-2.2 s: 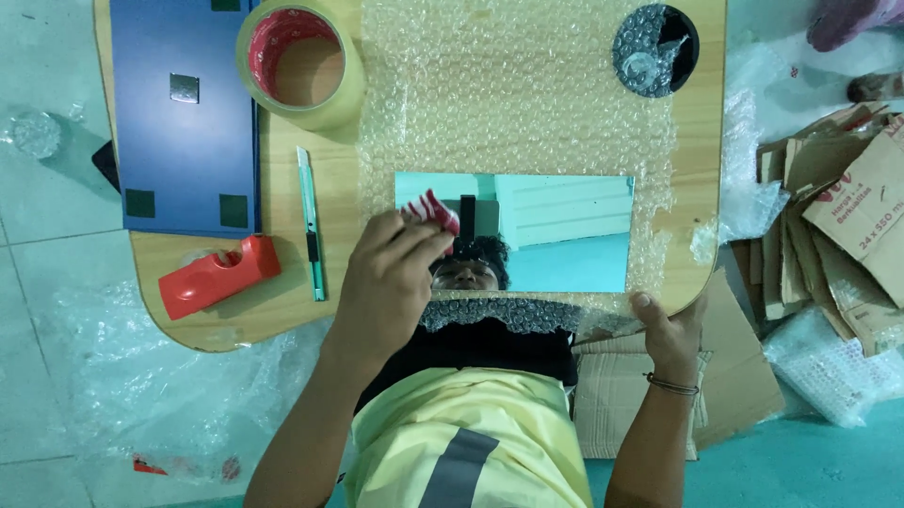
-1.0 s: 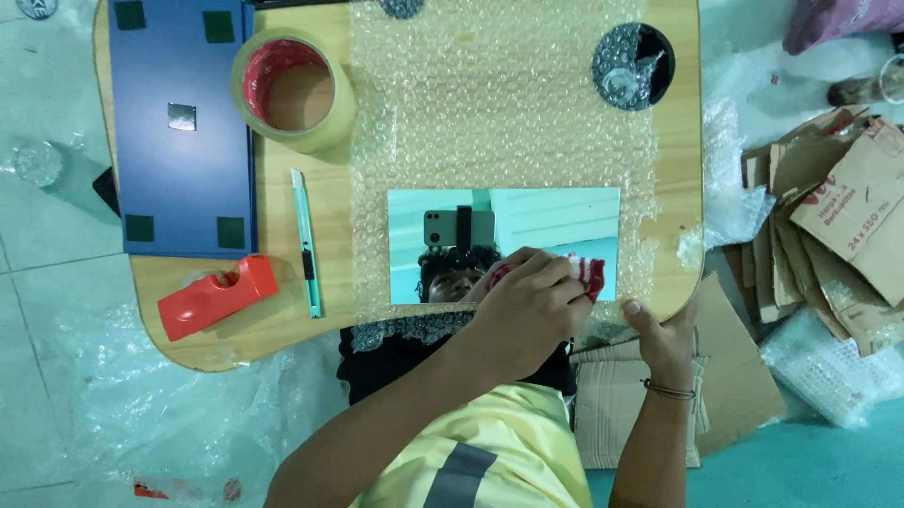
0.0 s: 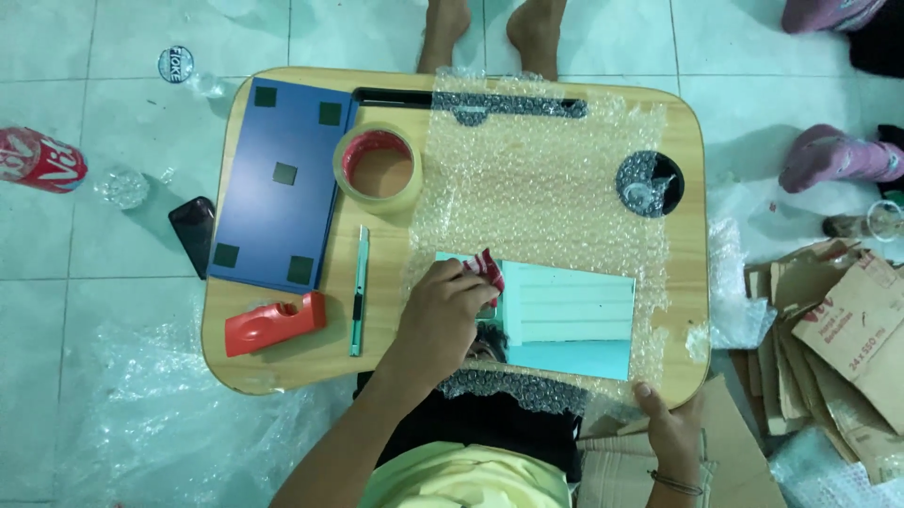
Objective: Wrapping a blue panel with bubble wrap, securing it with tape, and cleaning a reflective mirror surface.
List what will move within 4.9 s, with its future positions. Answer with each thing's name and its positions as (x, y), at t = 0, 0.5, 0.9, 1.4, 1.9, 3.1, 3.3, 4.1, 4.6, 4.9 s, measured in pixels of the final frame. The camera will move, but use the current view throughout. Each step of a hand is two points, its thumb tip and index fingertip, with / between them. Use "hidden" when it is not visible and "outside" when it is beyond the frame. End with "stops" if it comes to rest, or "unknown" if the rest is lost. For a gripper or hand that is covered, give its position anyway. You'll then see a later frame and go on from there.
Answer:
red and white cloth: (486, 272) (524, 267) (621, 282) (643, 309) (575, 334) (488, 285) (508, 272) (553, 290) (512, 318) (485, 335)
left hand: (471, 315)/(495, 296) (526, 303)/(532, 289) (613, 316)/(612, 310) (625, 345)/(634, 332) (565, 375)/(568, 366) (490, 318)/(502, 303) (515, 301)/(525, 272) (603, 305)/(603, 295) (512, 330)/(516, 326) (468, 339)/(471, 338)
right hand: (644, 389)/(655, 364) (645, 389)/(658, 362) (640, 386)/(654, 357) (640, 388)/(661, 354) (652, 385)/(671, 350) (646, 386)/(661, 354) stops

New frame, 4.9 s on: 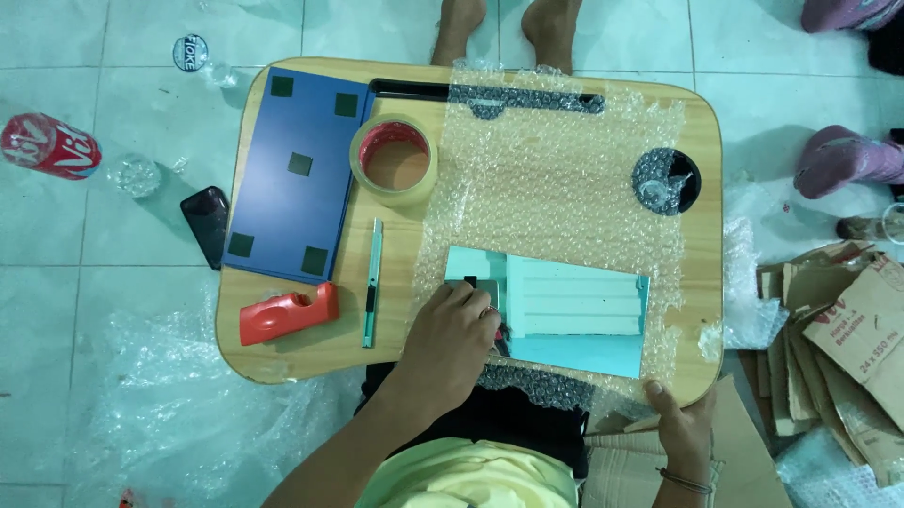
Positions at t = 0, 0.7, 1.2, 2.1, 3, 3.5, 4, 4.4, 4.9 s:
red and white cloth: (497, 333) (514, 316) (529, 307) hidden hidden (496, 315) (560, 301) (576, 302) (520, 319)
left hand: (480, 336)/(483, 335) (502, 320)/(509, 317) (521, 310)/(523, 308) (518, 308)/(521, 303) (521, 318)/(528, 311) (491, 329)/(494, 321) (573, 339)/(572, 334) (584, 335)/(584, 334) (512, 326)/(516, 325)
right hand: (658, 388)/(673, 360) (660, 390)/(678, 354) (661, 389)/(675, 357) (665, 383)/(687, 342) (664, 380)/(684, 341) (662, 383)/(684, 346) (661, 383)/(679, 342) (660, 385)/(676, 347) (657, 384)/(675, 349)

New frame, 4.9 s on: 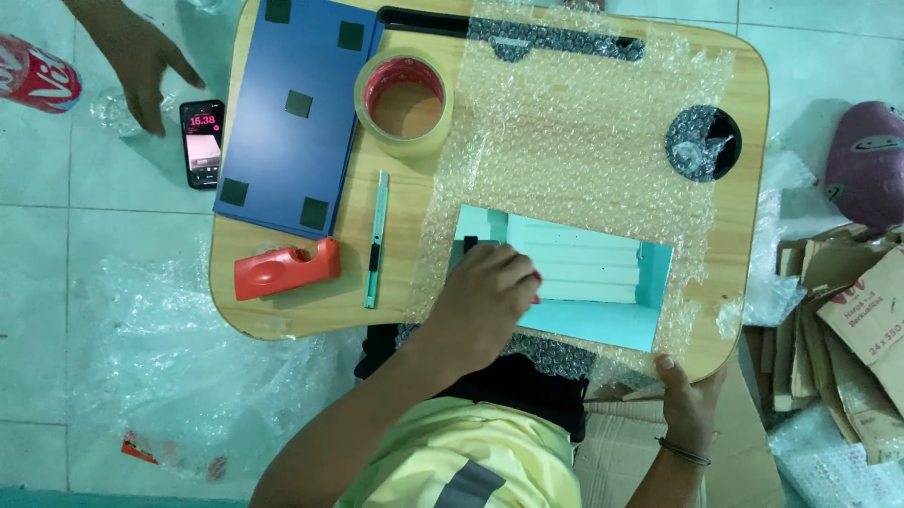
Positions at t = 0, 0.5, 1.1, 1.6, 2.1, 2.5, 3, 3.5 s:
red and white cloth: (531, 294) (509, 230) (480, 229) (483, 231) (493, 264) (561, 302) (666, 306) (672, 281)
left hand: (523, 300)/(527, 299) (495, 247)/(508, 245) (476, 277)/(488, 253) (473, 284)/(489, 246) (471, 307)/(501, 284) (549, 338)/(565, 325) (646, 338)/(652, 314) (645, 319)/(657, 292)
right hand: (666, 362)/(688, 326) (664, 361)/(685, 326) (665, 363)/(687, 324) (664, 364)/(683, 330) (656, 365)/(694, 322) stops

